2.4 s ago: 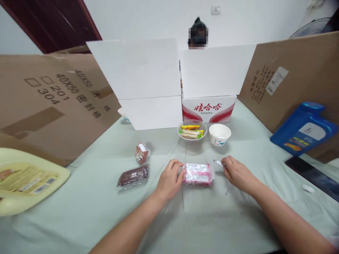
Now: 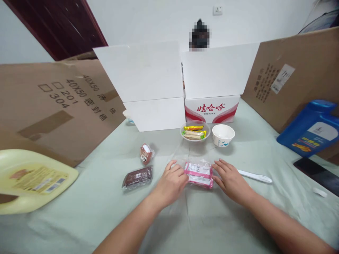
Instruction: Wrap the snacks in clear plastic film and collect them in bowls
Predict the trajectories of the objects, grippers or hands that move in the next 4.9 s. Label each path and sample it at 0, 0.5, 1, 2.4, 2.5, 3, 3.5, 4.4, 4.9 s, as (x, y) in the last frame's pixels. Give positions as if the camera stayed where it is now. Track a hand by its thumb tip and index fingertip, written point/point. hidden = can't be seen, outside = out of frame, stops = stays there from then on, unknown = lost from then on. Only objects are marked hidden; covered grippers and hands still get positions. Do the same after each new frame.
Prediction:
pink snack packets: (199, 175) (199, 179) (198, 181) (190, 127) (199, 128) stops
clear plastic film: (199, 175) (191, 183) (189, 197) (193, 193) (192, 192) (198, 194) (197, 195) (203, 187) (198, 173)
left hand: (186, 178)/(187, 184) (192, 220)/(187, 218) (188, 179)/(189, 164) (188, 200)/(187, 168) (187, 199)/(188, 168) (189, 175)/(187, 164) (189, 181)/(187, 161) (174, 210)/(181, 213) (175, 164)/(174, 158)
right hand: (213, 176)/(211, 167) (208, 194)/(204, 195) (207, 190)/(201, 174) (181, 129)/(180, 120) (177, 151)/(175, 151) (207, 200)/(208, 195) (200, 181)/(204, 157) (244, 240)/(228, 204) (228, 165)/(224, 162)

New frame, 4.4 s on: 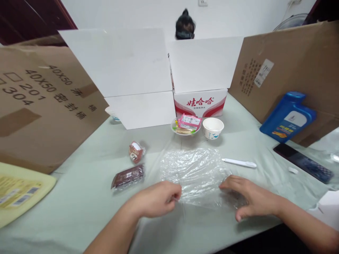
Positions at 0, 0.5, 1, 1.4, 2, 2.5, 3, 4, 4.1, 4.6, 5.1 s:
clear plastic film: (196, 178) (191, 166) (190, 165) (189, 167) (191, 168) (192, 169) (191, 169) (191, 167) (191, 167) (190, 165) (183, 169)
left hand: (169, 203)/(176, 205) (168, 159)/(166, 154) (166, 158)/(164, 148) (163, 159)/(161, 152) (165, 162)/(162, 159) (173, 162)/(174, 162) (173, 196)/(176, 180) (165, 166)/(165, 166) (164, 165)/(164, 165) (173, 170)/(175, 163) (199, 192)/(200, 176)
right hand: (235, 219)/(220, 190) (218, 156)/(215, 153) (214, 152)/(214, 148) (216, 154)/(215, 148) (220, 157)/(217, 149) (210, 161)/(207, 159) (214, 188)/(208, 174) (217, 158)/(216, 159) (217, 159)/(216, 159) (211, 185)/(203, 168) (213, 186)/(215, 188)

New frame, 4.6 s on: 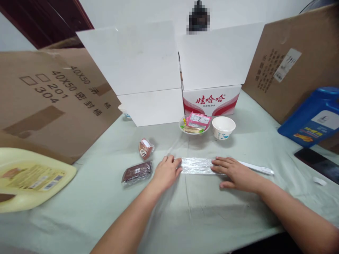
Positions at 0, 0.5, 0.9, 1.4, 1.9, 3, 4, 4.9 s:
clear plastic film: (197, 166) (190, 170) (201, 177) (198, 178) (201, 182) (206, 176) (200, 179) hidden
small reddish-brown snack packet: (146, 148) (146, 148) (146, 148) (146, 148) (146, 148) (146, 148) (151, 149) (183, 176)
clear plastic film: (146, 148) (146, 148) (146, 148) (146, 148) (146, 148) (146, 148) (151, 149) (184, 175)
left hand: (180, 169)/(182, 162) (206, 195)/(207, 178) (204, 188)/(205, 190) (193, 175)/(183, 154) (194, 178)/(196, 173) (197, 180)/(207, 180) (157, 154)/(157, 144) (188, 163)/(192, 155)
right hand: (219, 188)/(211, 169) (221, 191)/(224, 193) (225, 204)/(204, 175) (211, 188)/(201, 175) (212, 192)/(204, 184) (206, 169)/(206, 170) (207, 181)/(201, 183) (223, 135)/(224, 132)

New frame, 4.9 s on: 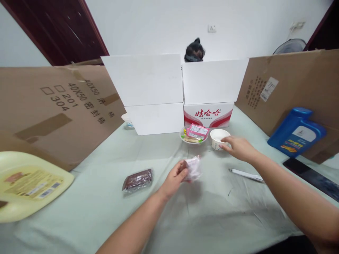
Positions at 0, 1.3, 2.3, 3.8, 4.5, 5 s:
small reddish-brown snack packet: (192, 169) (202, 174) (206, 172) (211, 144) hidden hidden
clear plastic film: (193, 169) (204, 173) (204, 170) (203, 195) (197, 195) (198, 198)
white utility knife: (247, 175) (239, 171) (244, 167) stops
left hand: (189, 169)/(192, 163) (199, 188)/(198, 174) (193, 182)/(198, 182) (195, 202)/(191, 170) (196, 203)/(192, 171) (180, 174)/(179, 165)
right hand: (220, 144)/(220, 142) (224, 170)/(222, 161) (213, 183)/(209, 182) (216, 147)/(209, 145) (191, 136)/(191, 130) (211, 214)/(201, 180)

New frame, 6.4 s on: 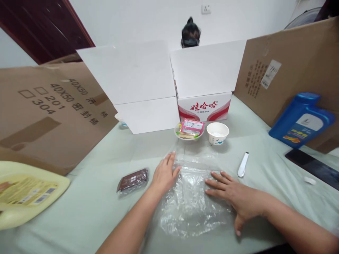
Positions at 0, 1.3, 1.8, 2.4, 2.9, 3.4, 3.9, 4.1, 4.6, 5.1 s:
clear plastic film: (192, 199) (196, 187) (192, 179) (190, 180) (188, 180) (188, 180) (188, 180) (187, 181) (192, 180) (195, 179)
left hand: (179, 166)/(175, 152) (174, 206)/(175, 200) (173, 177)/(176, 164) (167, 171)/(168, 163) (165, 173)/(163, 168) (164, 174)/(167, 172) (167, 178)/(166, 171) (162, 171)/(164, 171) (187, 188)/(189, 175) (191, 202)/(191, 170)
right hand: (237, 236)/(204, 192) (228, 202)/(227, 209) (218, 172)/(214, 159) (221, 176)/(210, 167) (216, 172)/(213, 165) (213, 174)/(207, 163) (212, 175)/(208, 162) (212, 175)/(209, 162) (212, 174)/(210, 163) (207, 190)/(202, 167)

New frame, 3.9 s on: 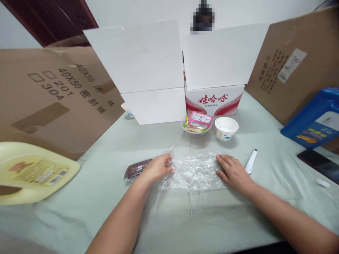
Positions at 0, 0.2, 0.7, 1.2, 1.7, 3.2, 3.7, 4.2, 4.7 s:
clear plastic film: (193, 173) (192, 173) (198, 173) (200, 172) (200, 169) (198, 166) (202, 164) (189, 168) (205, 177)
left hand: (172, 169)/(172, 163) (167, 163)/(169, 162) (192, 180)/(194, 168) (196, 194)/(197, 163) (176, 197)/(177, 189) (173, 155)/(173, 152) (192, 180)/(188, 159) (211, 194)/(213, 179) (204, 178)/(202, 171)
right hand: (218, 169)/(214, 156) (218, 170)/(215, 157) (218, 169)/(216, 158) (212, 184)/(208, 161) (227, 198)/(222, 184) (223, 164)/(221, 159) (223, 183)/(218, 164) (221, 190)/(220, 193) (222, 193)/(210, 166)

